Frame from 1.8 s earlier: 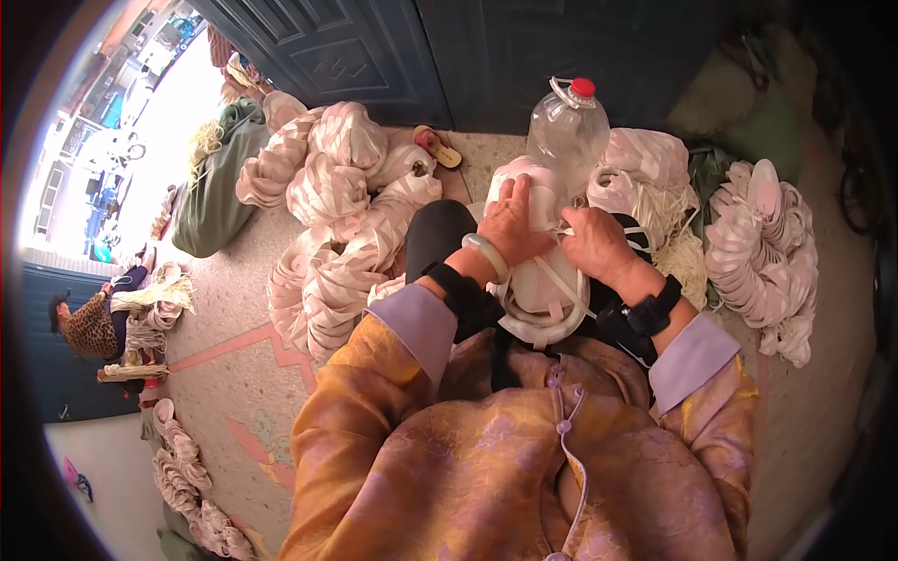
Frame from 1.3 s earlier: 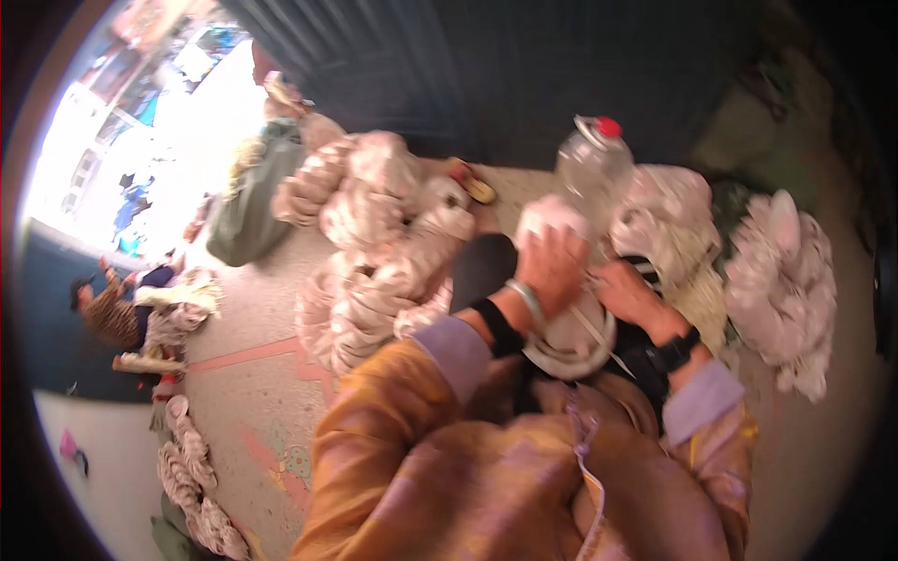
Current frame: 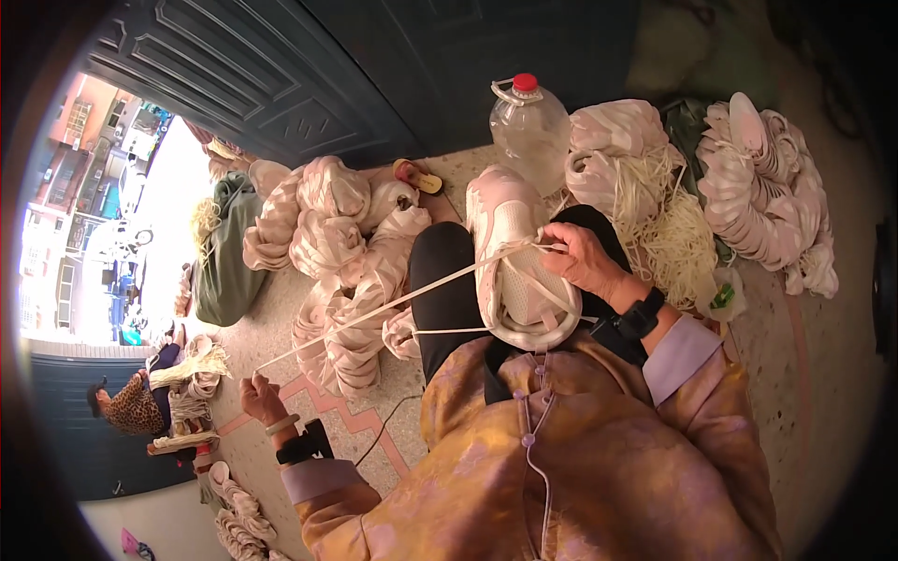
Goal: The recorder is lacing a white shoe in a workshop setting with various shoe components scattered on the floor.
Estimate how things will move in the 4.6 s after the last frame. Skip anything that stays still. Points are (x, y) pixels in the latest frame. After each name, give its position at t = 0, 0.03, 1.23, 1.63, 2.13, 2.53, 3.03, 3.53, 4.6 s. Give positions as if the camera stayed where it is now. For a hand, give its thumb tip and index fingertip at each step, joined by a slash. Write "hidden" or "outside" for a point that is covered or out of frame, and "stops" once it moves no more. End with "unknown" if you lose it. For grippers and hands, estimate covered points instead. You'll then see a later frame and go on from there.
white flat shoelace: (442, 282) (441, 283) (502, 246) (523, 244) (528, 248) (526, 253) (527, 265) (548, 223) (688, 229)
left hand: (254, 370)/(263, 380) (254, 371)/(262, 380) (451, 234)/(456, 230) (511, 232)/(510, 222) (522, 242)/(526, 235) (519, 245)/(524, 238) (521, 252)/(521, 244) (570, 240)/(537, 166) (583, 286)/(576, 289)
right hand: (543, 258)/(541, 241) (542, 258)/(541, 241) (536, 222)/(533, 227) (532, 218)/(526, 219) (528, 227)/(524, 229) (526, 232)/(521, 232) (524, 237)/(525, 240) (573, 167)/(560, 170) unknown

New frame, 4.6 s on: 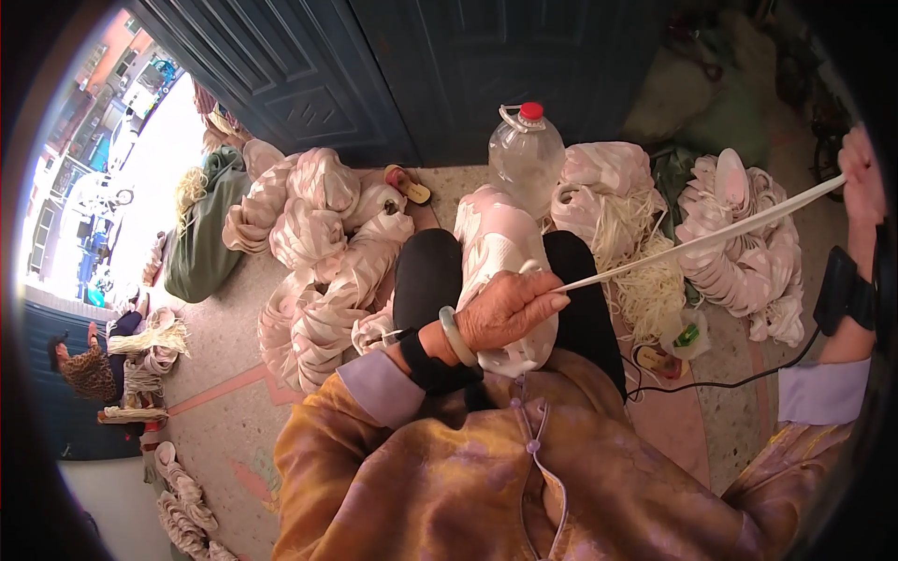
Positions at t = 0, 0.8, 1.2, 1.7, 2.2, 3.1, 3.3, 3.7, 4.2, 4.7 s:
white and pink shoe upper: (511, 288) (501, 296) (511, 302) (507, 313) (529, 306) (536, 315) (522, 310) (511, 300) (506, 289) (497, 290)
white flat shoelace: (659, 257) (631, 244) (679, 222) (605, 144) (572, 121) (604, 98) (609, 176) (561, 306) (580, 291) (516, 335)
left hand: (561, 301)/(552, 305) (535, 288)/(527, 281) (545, 296)/(547, 250) (534, 281)/(546, 287) (516, 204)/(546, 174) (553, 163)/(570, 195) (531, 267)/(533, 284) (517, 358)/(520, 365) (519, 328)/(517, 329) (522, 339)/(518, 334)

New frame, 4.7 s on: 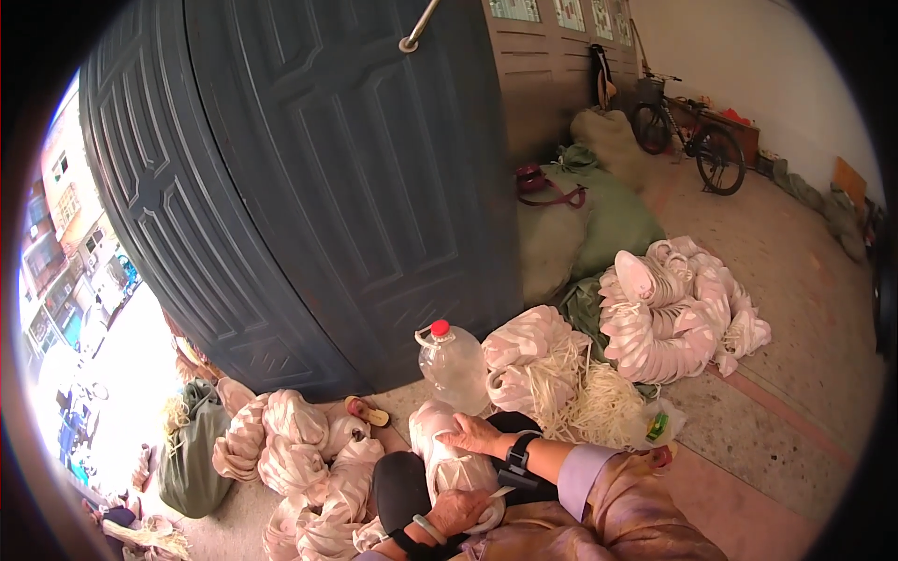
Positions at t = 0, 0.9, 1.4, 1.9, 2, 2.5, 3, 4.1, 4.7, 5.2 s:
white flat shoelace: (488, 502) (475, 463) stops
left hand: (489, 503)/(486, 501) (507, 480)/(497, 484) (506, 481)/(495, 486) (509, 483)/(502, 486) (513, 481)/(506, 483) (511, 484)/(508, 485) (516, 479)/(508, 482) (510, 484)/(511, 482) stops
right hand: (438, 439)/(455, 420) (443, 433)/(455, 414) (454, 423)/(456, 415) (458, 426)/(457, 419) (466, 422)/(466, 416) (459, 430)/(462, 419) stops

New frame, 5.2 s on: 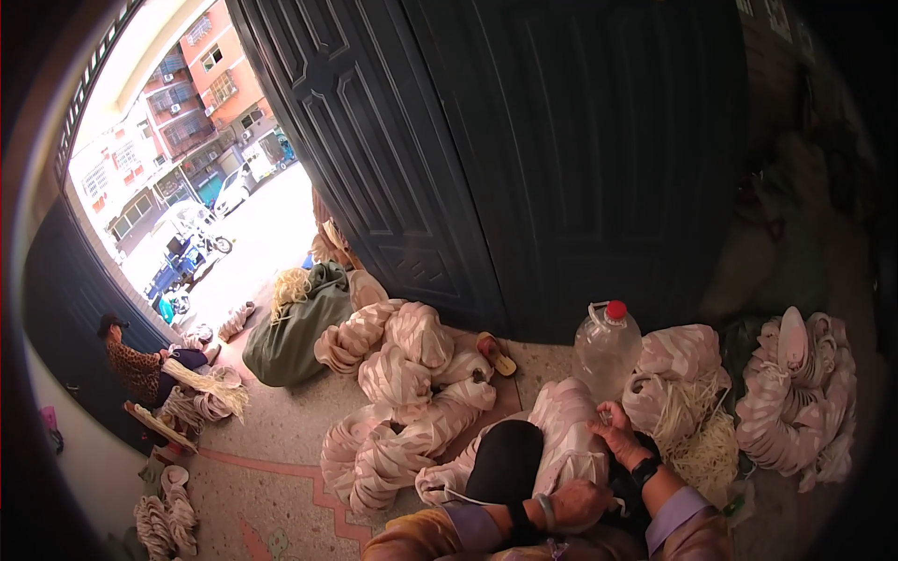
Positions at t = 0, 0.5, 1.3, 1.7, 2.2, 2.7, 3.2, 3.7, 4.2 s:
white flat shoelace: (584, 463) (586, 467) (599, 491) (591, 490) (592, 501) (595, 491) (591, 474) (592, 474) (592, 481)
left hand: (603, 507)/(605, 507) (599, 494)/(595, 503) (608, 536)/(591, 537) (589, 524)/(586, 525) (581, 519)/(582, 512) (582, 515)/(585, 508) (579, 520)/(586, 512) (579, 522)/(588, 515) (590, 527)/(585, 528)
right hand: (587, 425)/(597, 411) (584, 412)/(593, 402) (582, 418)/(596, 407) (593, 452)/(597, 448) (591, 456)/(594, 454) (594, 444)/(600, 442) (589, 446)/(593, 450) (592, 445)/(596, 453) (589, 453)/(598, 455)

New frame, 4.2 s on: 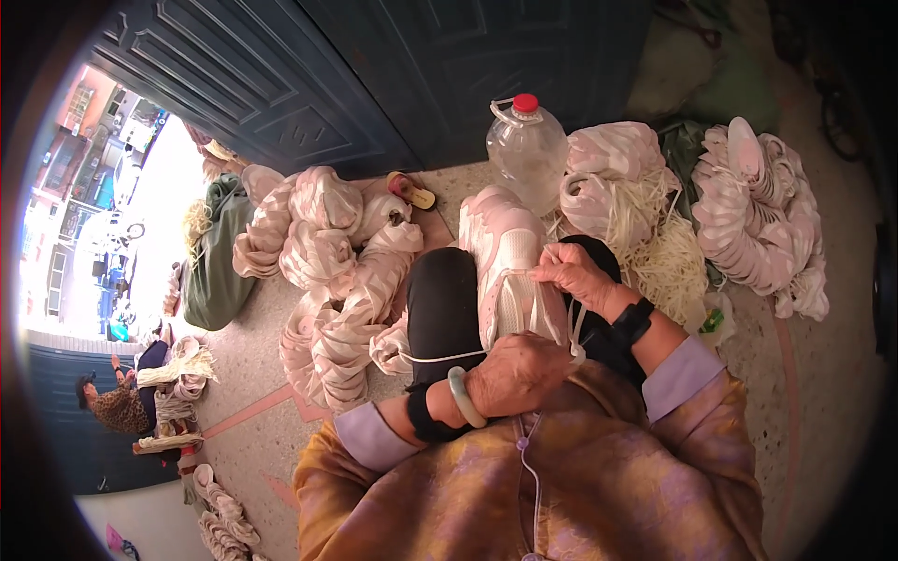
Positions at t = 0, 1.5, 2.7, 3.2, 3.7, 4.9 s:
white flat shoelace: (547, 309) (547, 317) (555, 336) (554, 336) (550, 324) (540, 320)
left hand: (562, 372)/(555, 373) (587, 410)/(577, 405) (594, 411)/(577, 408) (590, 421)/(584, 415) (580, 419)/(577, 410) (585, 421)/(586, 407)
right hand: (534, 273)/(547, 274) (568, 332)/(566, 295) (517, 276)/(519, 274) (515, 266)/(516, 261) (520, 253)/(526, 249) (532, 277)/(534, 270)

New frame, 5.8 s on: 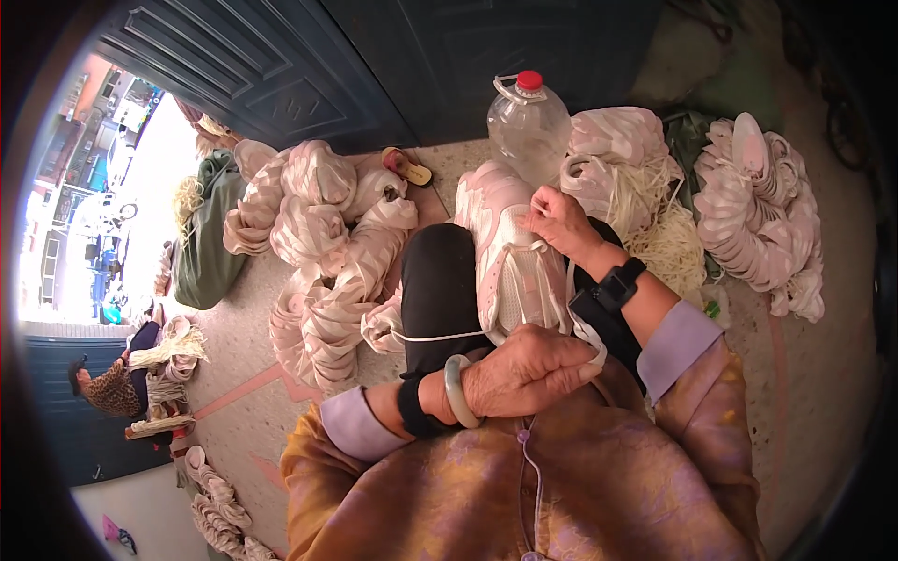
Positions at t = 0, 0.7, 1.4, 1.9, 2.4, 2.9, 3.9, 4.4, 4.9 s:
white flat shoelace: (544, 297) (548, 321) (541, 322) (539, 316) (537, 313) (558, 289) (524, 260) stops
left hand: (594, 371)/(574, 376) (601, 437)/(575, 429) (602, 448)/(585, 434) (604, 447)/(596, 432) (606, 449)/(594, 436) (594, 476)/(586, 460) (356, 285)/(365, 276) (460, 286)/(468, 267) (459, 276)/(464, 270)
right hand: (521, 218)/(535, 216) (517, 222)/(535, 216) (530, 310)/(521, 267) (535, 306)/(515, 275) (583, 298)/(580, 289) (586, 268)/(571, 261) (700, 282)/(691, 281) (579, 288)/(571, 265) (579, 272)/(583, 275)

